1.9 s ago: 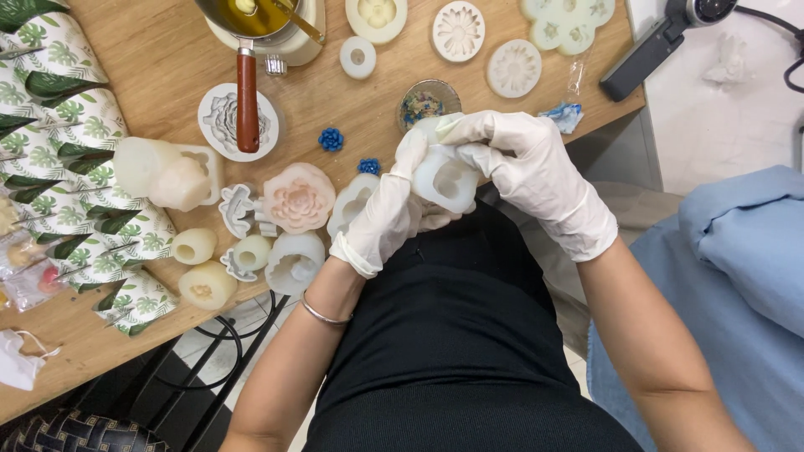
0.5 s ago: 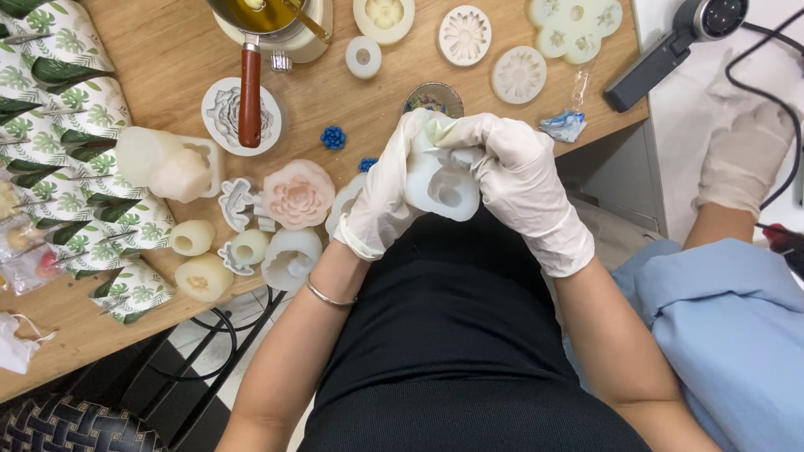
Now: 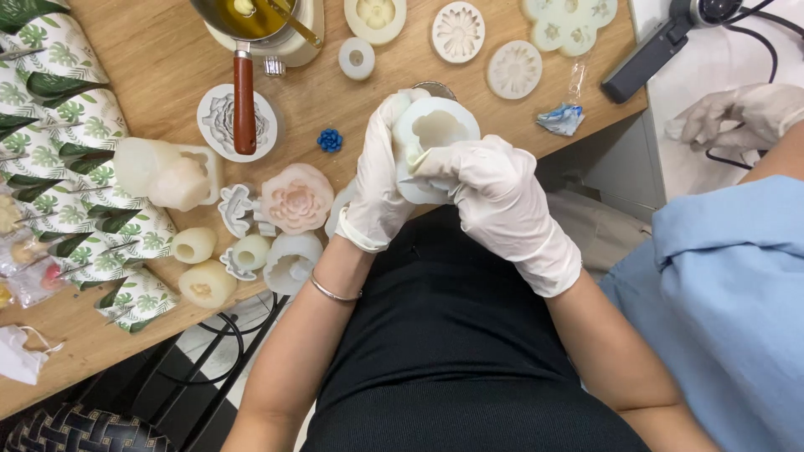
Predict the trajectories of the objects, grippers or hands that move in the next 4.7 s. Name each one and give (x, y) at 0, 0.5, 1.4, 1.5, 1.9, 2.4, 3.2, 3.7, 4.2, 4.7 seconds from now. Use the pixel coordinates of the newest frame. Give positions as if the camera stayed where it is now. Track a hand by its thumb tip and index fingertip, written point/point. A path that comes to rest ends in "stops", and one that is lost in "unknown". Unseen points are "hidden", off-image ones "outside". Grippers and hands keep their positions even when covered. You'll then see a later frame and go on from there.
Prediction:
translucent white bear-shaped silicone mold: (433, 144) (426, 136) (420, 174) (426, 175) (419, 151) (405, 112) (385, 93) (387, 90) (380, 82) (390, 121)
small metal scraper tool: (440, 185) (455, 164) (469, 134) (447, 127) (460, 120) (452, 113) (447, 128) (442, 131) (418, 150) (453, 151)
left hand: (398, 96)/(419, 98) (391, 93)/(413, 90) (406, 138)/(431, 120) (420, 145)/(433, 113) (386, 95)/(411, 91) (356, 63)/(393, 62) (327, 70)/(362, 53) (340, 80)/(360, 59) (322, 81)/(339, 48) (311, 104)/(387, 60)
right hand: (461, 180)/(424, 167) (471, 155)/(453, 136) (497, 122)/(464, 120) (488, 112)/(449, 112) (480, 111)/(472, 113) (474, 102)/(455, 100) (479, 127)/(447, 119) (451, 125)/(443, 117) (435, 144)/(427, 139) (463, 150)/(457, 144)

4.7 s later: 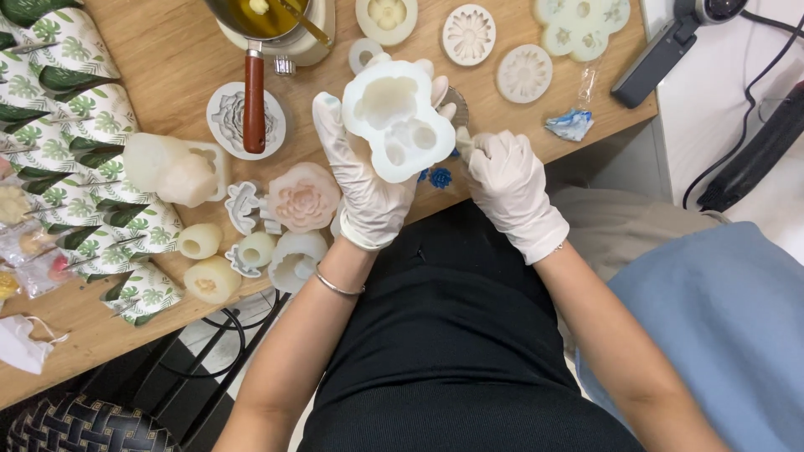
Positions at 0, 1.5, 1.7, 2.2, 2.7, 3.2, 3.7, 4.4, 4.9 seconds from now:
translucent white bear-shaped silicone mold: (397, 121) (435, 131) (440, 133) (446, 132) (439, 130) (442, 132) (443, 135) stops
left hand: (317, 104)/(394, 59) (404, 125)/(415, 106) (412, 129)/(423, 114) (419, 129)/(426, 112) (419, 131)/(419, 107) (420, 133)/(424, 110) (422, 135)/(426, 125) (419, 142)/(419, 116) (432, 149)/(427, 120)
right hand: (471, 149)/(464, 144) (453, 158)/(464, 152) (466, 148)/(474, 142) (471, 148)/(478, 142) (460, 155)/(468, 146) (467, 147)/(474, 135) (469, 149)/(474, 139) (462, 149)/(468, 140) (468, 152)/(468, 143)

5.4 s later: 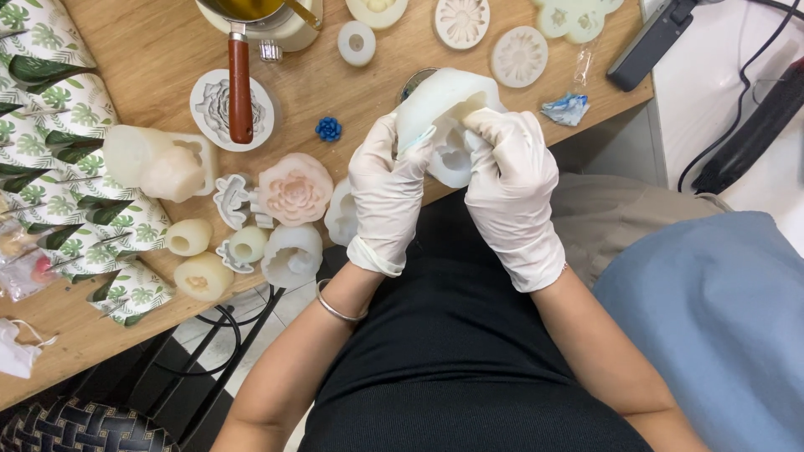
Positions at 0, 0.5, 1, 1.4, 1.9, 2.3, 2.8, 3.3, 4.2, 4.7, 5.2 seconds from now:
translucent white bear-shaped silicone mold: (447, 123) (451, 122) (442, 138) (446, 169) (415, 118) (427, 116) (443, 131) (454, 158) (437, 126) (441, 121) (468, 133)
left hand: (437, 141)/(425, 106) (440, 138)/(428, 104) (412, 146)/(424, 141) (422, 182)/(440, 165) (393, 135)/(375, 98) (406, 144)/(376, 76) (431, 117)/(410, 91) (432, 82)/(446, 122) (436, 75)/(400, 99) (424, 47)/(418, 92) (426, 44)/(470, 83)
right hand: (474, 129)/(473, 125) (475, 134)/(475, 122) (477, 128)/(482, 118) (482, 140)/(491, 138) (530, 123)/(519, 127) (446, 132)/(463, 110) (463, 136)/(459, 119) (473, 144)/(453, 144) (445, 141)/(438, 142) (455, 151)/(452, 138) (488, 172)/(483, 161)

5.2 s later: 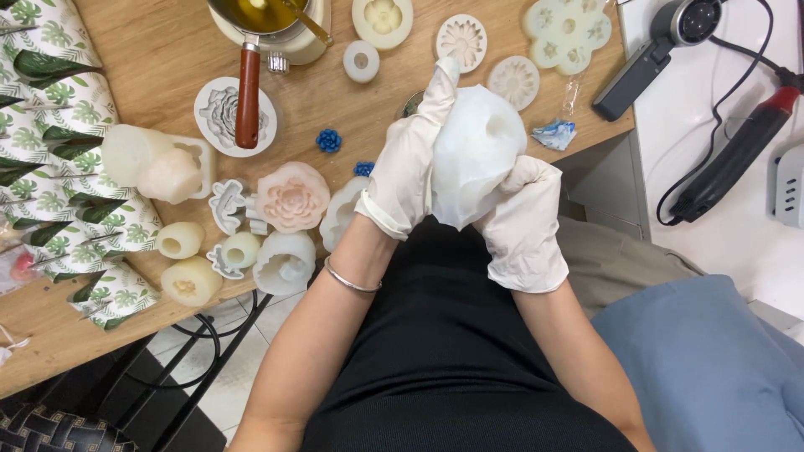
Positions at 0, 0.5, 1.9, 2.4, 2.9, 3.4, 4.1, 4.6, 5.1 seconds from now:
translucent white bear-shaped silicone mold: (475, 153) (481, 162) (486, 175) (488, 166) (474, 174) (452, 155) (458, 165) (449, 158) (427, 169)
small metal scraper tool: hidden hidden hidden hidden hidden (519, 162) hidden hidden (461, 170)
left hand: (445, 70)/(479, 108) (432, 78)/(480, 111) (473, 124)/(472, 142) (500, 210)/(493, 120) (497, 160)/(464, 136) (480, 109)/(435, 113) (474, 128)/(486, 94) (447, 89)/(464, 73) (423, 78)/(425, 128)
right hand: (489, 191)/(486, 180) (479, 170)/(477, 156) (479, 164)/(476, 173) (496, 142)/(485, 135) (490, 135)/(465, 125) (561, 133)/(529, 138) (499, 137)/(471, 145) (502, 118)/(465, 108) (474, 168)/(471, 156)

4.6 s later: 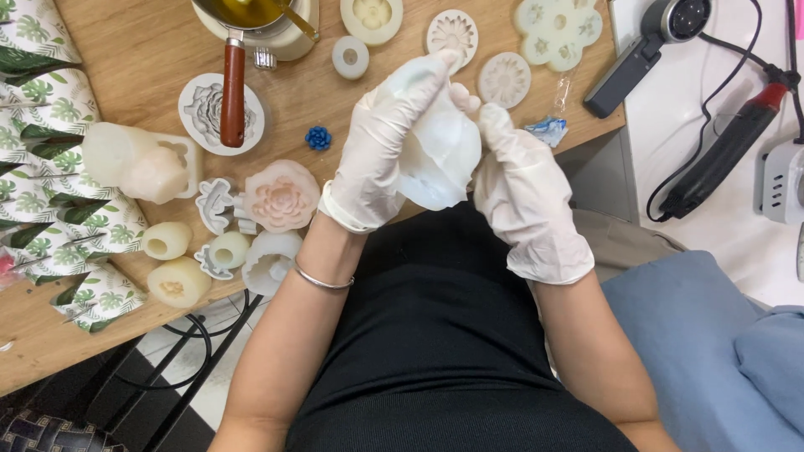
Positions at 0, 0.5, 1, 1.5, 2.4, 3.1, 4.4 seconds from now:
translucent white bear-shaped silicone mold: (438, 147) (417, 159) (416, 155) (411, 156) (402, 134) (387, 121) (395, 125)
small metal scraper tool: hidden (451, 159) (440, 164) (430, 164) hidden (439, 128) (409, 142)
left hand: (435, 74)/(454, 58) (411, 64)/(415, 117) (417, 59)/(401, 83) (412, 65)/(392, 97) (391, 53)/(383, 99) (355, 39)/(344, 81) (368, 54)/(363, 74)
right hand: (493, 105)/(455, 96) (464, 157)/(461, 144) (443, 145)/(429, 136) (442, 152)/(421, 147) (433, 149)/(428, 153) (445, 136)/(444, 118) (432, 141)/(406, 124)

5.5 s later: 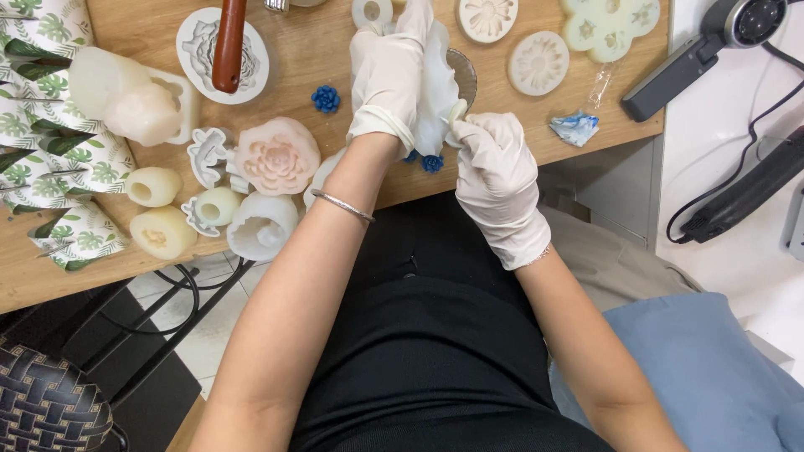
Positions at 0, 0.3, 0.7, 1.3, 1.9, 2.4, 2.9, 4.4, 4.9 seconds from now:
translucent white bear-shaped silicone mold: (435, 90) (429, 89) (428, 88) (435, 84) (446, 80) (446, 78) (448, 44) (435, 76) (447, 95)
small metal scraper tool: (447, 123) (443, 129) (445, 133) hidden hidden hidden hidden hidden (477, 130)
left hand: (419, 1)/(417, 38) outside/(413, 36) outside/(409, 37) outside/(414, 38) outside/(423, 28) outside outside outside outside/(459, 23)
right hand: (469, 142)/(453, 125) (466, 142)/(451, 133) (453, 141)/(453, 132) (485, 142)/(472, 116) (457, 150)/(438, 135) (468, 146)/(450, 136) (479, 143)/(465, 110) (516, 135)/(527, 116) (508, 128)/(506, 138)

